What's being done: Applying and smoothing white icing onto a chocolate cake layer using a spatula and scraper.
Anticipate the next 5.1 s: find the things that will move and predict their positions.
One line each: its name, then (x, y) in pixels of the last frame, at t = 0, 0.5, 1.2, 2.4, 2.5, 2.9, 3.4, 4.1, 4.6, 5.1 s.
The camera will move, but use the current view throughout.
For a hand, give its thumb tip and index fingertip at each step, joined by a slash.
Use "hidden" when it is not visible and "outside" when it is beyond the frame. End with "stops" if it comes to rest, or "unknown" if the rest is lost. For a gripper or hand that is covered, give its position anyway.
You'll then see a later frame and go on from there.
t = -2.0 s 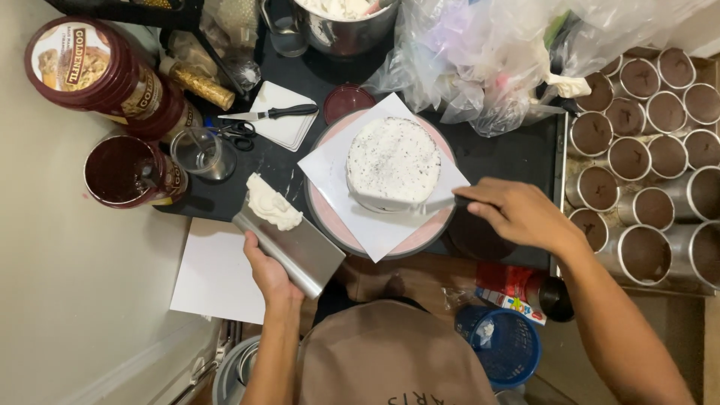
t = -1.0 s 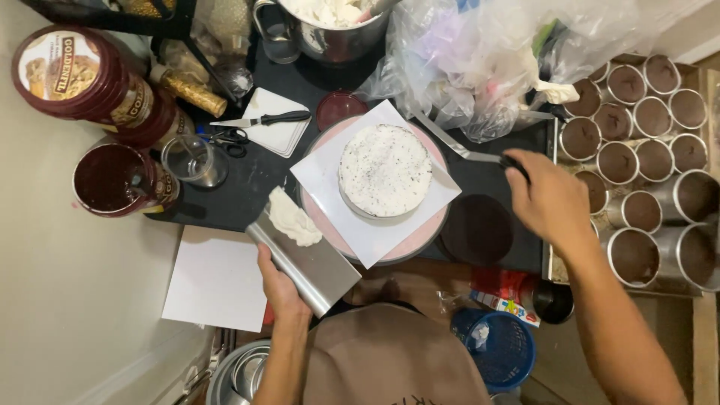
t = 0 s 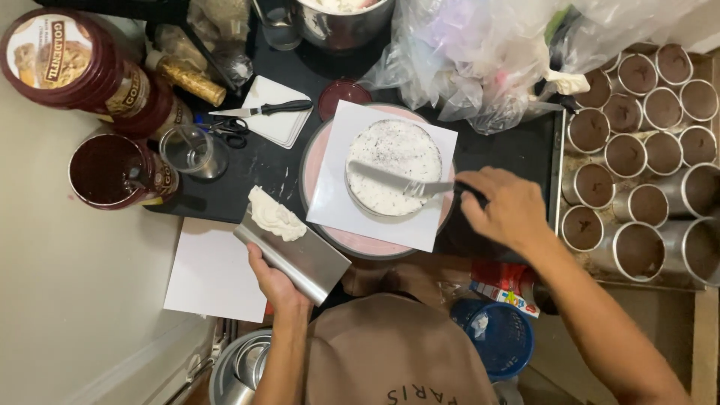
offset spatula with black handle: (419, 187) (408, 210) (468, 168) (409, 170) (406, 181) (425, 241) (393, 241) (483, 180) (455, 161) (398, 207)
metal bench scraper with icing: (294, 250) (339, 264) (305, 251) (295, 247) (294, 246) (297, 255) (373, 281) (307, 259) (287, 242) (308, 255)
left hand: (248, 247)/(269, 224) (299, 226)/(333, 222) (259, 245)/(277, 224) (248, 240)/(269, 221) (246, 240)/(267, 220) (249, 245)/(272, 224) (334, 235)/(378, 246) (263, 255)/(281, 232) (245, 246)/(263, 220) (264, 257)/(282, 234)
right hand: (467, 193)/(463, 176) (450, 241)/(433, 230) (513, 195)/(507, 171) (463, 176)/(455, 156) (461, 186)/(451, 165) (483, 233)/(467, 216) (435, 263)/(426, 238) (522, 215)/(522, 192) (501, 179)/(502, 159) (447, 207)/(444, 189)

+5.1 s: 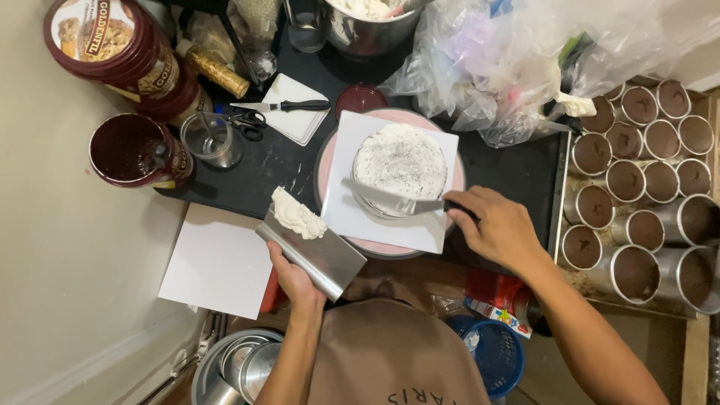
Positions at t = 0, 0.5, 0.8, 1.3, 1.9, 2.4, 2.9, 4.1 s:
offset spatula with black handle: (407, 206) (412, 213) (395, 204) (452, 140) (397, 113) (383, 136) (369, 185) (393, 242)
metal bench scraper with icing: (312, 249) (303, 250) (341, 266) (304, 248) (294, 212) (300, 237) (311, 230) (331, 242)
round white-iced cake on square board: (399, 170) (399, 166) (398, 166) (398, 167) (395, 167) (401, 167) (388, 180) (389, 170)
pink cake turntable: (389, 183) (389, 183) (388, 182) (385, 184) (378, 186) (379, 183) (370, 185) (377, 179)
left hand: (269, 245)/(287, 226) (259, 244)/(285, 221) (307, 228)/(344, 229) (256, 231)/(285, 209) (255, 208)/(278, 191) (257, 233)/(280, 213) (269, 223)/(295, 207) (287, 199)/(324, 195)
right hand: (456, 210)/(453, 193) (460, 220)/(458, 202) (435, 236)/(430, 213) (510, 148)/(505, 133) (436, 81)/(447, 73) (410, 101)/(420, 89) (393, 163)/(403, 140) (428, 252)/(424, 235)

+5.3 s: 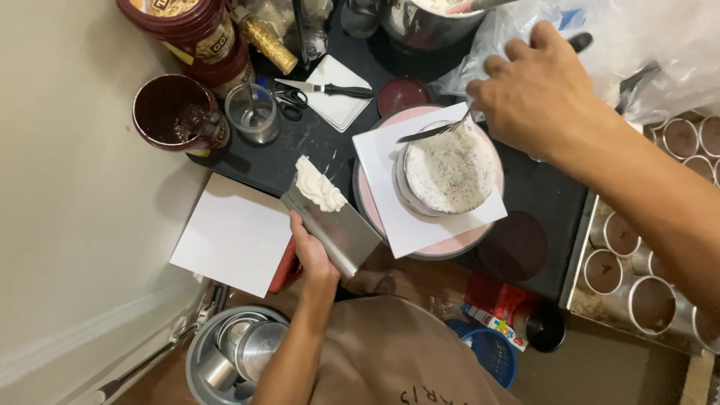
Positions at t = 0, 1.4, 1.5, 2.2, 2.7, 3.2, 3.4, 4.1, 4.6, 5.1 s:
offset spatula with black handle: (452, 126) (511, 170) (531, 161) (514, 213) (492, 251) (507, 160) (478, 135) (421, 120) (427, 176) (487, 150)
metal bench scraper with icing: (332, 224) (325, 231) (329, 232) (406, 265) (392, 252) (338, 231) (313, 203) (330, 238) (322, 227) (326, 228)
round white-iced cake on square board: (448, 169) (461, 166) (462, 167) (464, 168) (464, 168) (448, 170) (444, 170) (431, 170) (430, 174) (438, 171)
pink cake turntable: (428, 183) (438, 181) (438, 182) (445, 180) (445, 180) (426, 184) (420, 182) (407, 177) (410, 180) (420, 177)
left hand: (292, 214)/(313, 198) (290, 211)/(316, 194) (293, 212)/(320, 197) (378, 216)/(415, 224) (366, 197)/(395, 201) (303, 218)/(323, 202) (279, 197)/(302, 177) (290, 226)/(310, 207) (281, 219)/(302, 200) (286, 218)/(307, 202)
right hand: (487, 104)/(490, 94) (552, 187)/(550, 169) (561, 184)/(564, 167) (527, 259)/(524, 240) (529, 275)/(533, 259) (556, 172)/(554, 155) (528, 133)/(524, 118) (447, 84)/(469, 82) (457, 148)/(467, 133) (525, 164)/(526, 153)

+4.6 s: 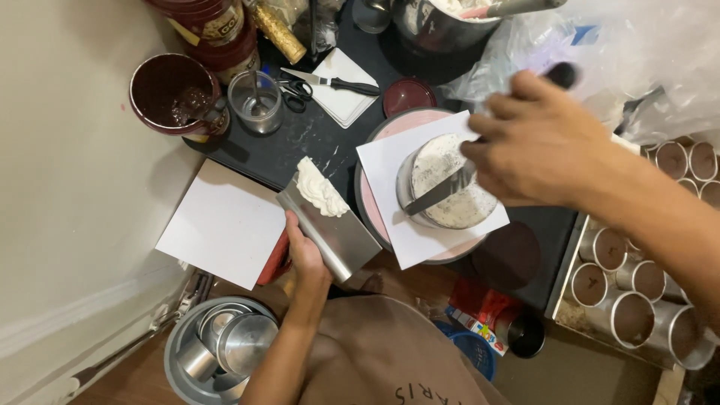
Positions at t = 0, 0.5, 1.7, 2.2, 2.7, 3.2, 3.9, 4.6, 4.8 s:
offset spatula with black handle: (450, 186) (506, 163) (488, 184) (420, 218) (495, 138) (455, 130) (520, 198) (646, 310) (629, 346)
metal bench scraper with icing: (328, 225) (332, 226) (332, 227) (373, 253) (350, 242) (347, 235) (409, 262) (565, 346) (567, 335)
round white-iced cake on square board: (448, 182) (456, 180) (456, 180) (456, 180) (456, 180) (456, 177) (471, 188) stops
pink cake turntable: (428, 187) (437, 185) (437, 185) (437, 185) (437, 185) (436, 182) (450, 193) stops
left hand: (289, 214)/(311, 196) (293, 213)/(315, 198) (292, 215)/(314, 200) (345, 205)/(372, 208) (310, 210)/(337, 197) (311, 217)/(334, 200) (390, 208)/(423, 225) (576, 292)/(578, 311) (585, 292)/(581, 312)
right hand: (485, 161)/(495, 146) (544, 181)/(546, 170) (533, 183)/(527, 173) (468, 231)/(462, 213) (559, 136)/(552, 123) (484, 105)/(496, 101) (560, 232)/(555, 210) (662, 357)/(667, 341) (654, 383)/(644, 366)

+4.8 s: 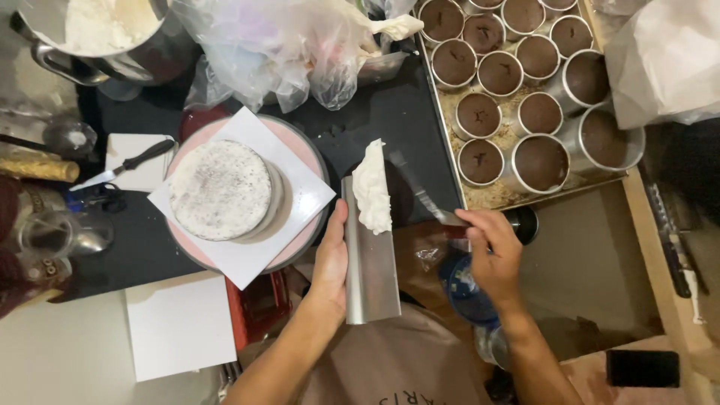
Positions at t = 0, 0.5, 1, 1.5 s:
offset spatula with black handle: (433, 207) (438, 207) (318, 289) (228, 262)
metal bench scraper with icing: (370, 247) (387, 249) (117, 349) (143, 272)
left hand: (342, 203)/(382, 210) (342, 208)/(379, 210) (60, 350)/(93, 324) (106, 259)/(125, 255)
right hand: (470, 225)/(460, 212) (446, 234)/(431, 236) (334, 298)/(322, 280) (253, 272)/(252, 254)

